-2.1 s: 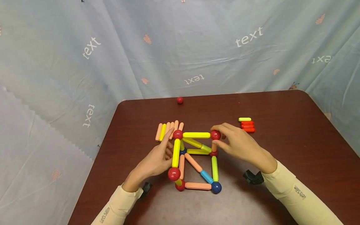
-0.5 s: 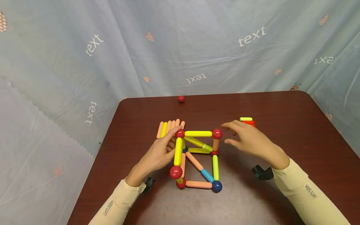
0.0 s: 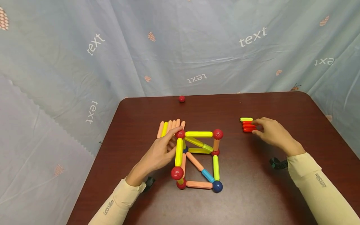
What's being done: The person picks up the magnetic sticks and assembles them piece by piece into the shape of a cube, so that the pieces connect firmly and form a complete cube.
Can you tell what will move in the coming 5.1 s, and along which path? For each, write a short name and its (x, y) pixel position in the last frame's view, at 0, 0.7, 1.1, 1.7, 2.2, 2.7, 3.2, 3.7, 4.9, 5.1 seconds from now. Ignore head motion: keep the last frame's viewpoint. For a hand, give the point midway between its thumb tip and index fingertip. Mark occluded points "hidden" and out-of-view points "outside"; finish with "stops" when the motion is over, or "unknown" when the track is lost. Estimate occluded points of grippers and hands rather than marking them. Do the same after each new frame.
short red magnetic stick: (249, 130) (249, 133) (249, 134) (226, 148) (194, 169) (186, 168) (184, 169) stops
right hand: (243, 129) (241, 133) (238, 135) (216, 152) (186, 169) (177, 169) (176, 170) (176, 171) (202, 132) (207, 131)

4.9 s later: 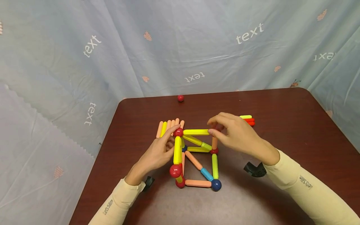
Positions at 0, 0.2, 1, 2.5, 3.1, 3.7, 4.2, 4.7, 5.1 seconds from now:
long peach magnetic stick: (159, 129) (159, 129) (159, 129) (160, 128) (158, 130) (144, 120) (165, 124) (193, 157) (197, 167)
left hand: (172, 137) (173, 137) (171, 136) (153, 128) (151, 131) (136, 124) (155, 130) (180, 160) (185, 169)

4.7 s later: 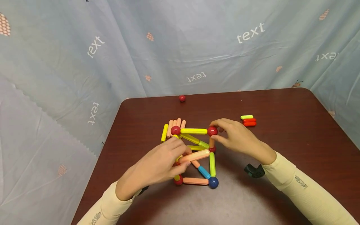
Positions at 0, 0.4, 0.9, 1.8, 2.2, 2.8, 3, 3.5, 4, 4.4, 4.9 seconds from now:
long peach magnetic stick: (194, 156) (198, 166) (196, 166) (195, 168) (193, 170) stops
left hand: (181, 159) (185, 167) (184, 167) (182, 169) stops
right hand: (203, 133) (203, 134) (203, 134) (203, 134) (203, 134) (203, 133) (203, 133) (205, 131) (204, 120) (190, 125) (182, 127)

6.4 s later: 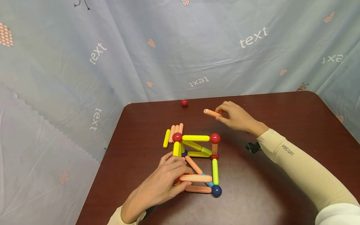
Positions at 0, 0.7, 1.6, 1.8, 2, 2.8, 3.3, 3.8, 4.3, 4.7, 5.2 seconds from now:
long peach magnetic stick: (213, 114) (222, 143) (217, 185) stops
right hand: (208, 118) (212, 149) (208, 186) (208, 187) (209, 187) (216, 181) (209, 126) (185, 111) (183, 108) (178, 107) (177, 106)

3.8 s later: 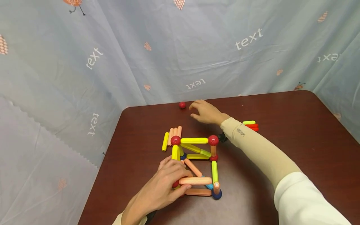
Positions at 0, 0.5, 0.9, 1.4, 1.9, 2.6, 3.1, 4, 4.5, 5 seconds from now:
red magnetic ball: (182, 105) (182, 105) (182, 105) (180, 104) (182, 106) (187, 112) (191, 105) (215, 174) (217, 180) (216, 181)
right hand: (183, 113) (181, 110) (176, 110) (175, 108) (176, 109) (179, 113) (183, 110) (205, 176) (207, 183) (206, 183)

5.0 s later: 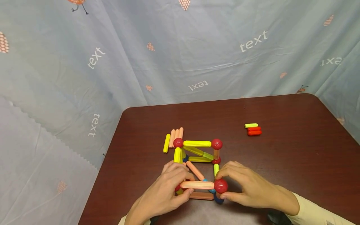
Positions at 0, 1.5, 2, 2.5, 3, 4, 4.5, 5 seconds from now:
long peach magnetic stick: (181, 133) (181, 133) (181, 133) (181, 133) (181, 133) (184, 137) (194, 131) (215, 119)
right hand: (210, 187) (210, 188) (216, 159) (194, 128) (177, 133) (175, 138) (188, 131) (207, 123)

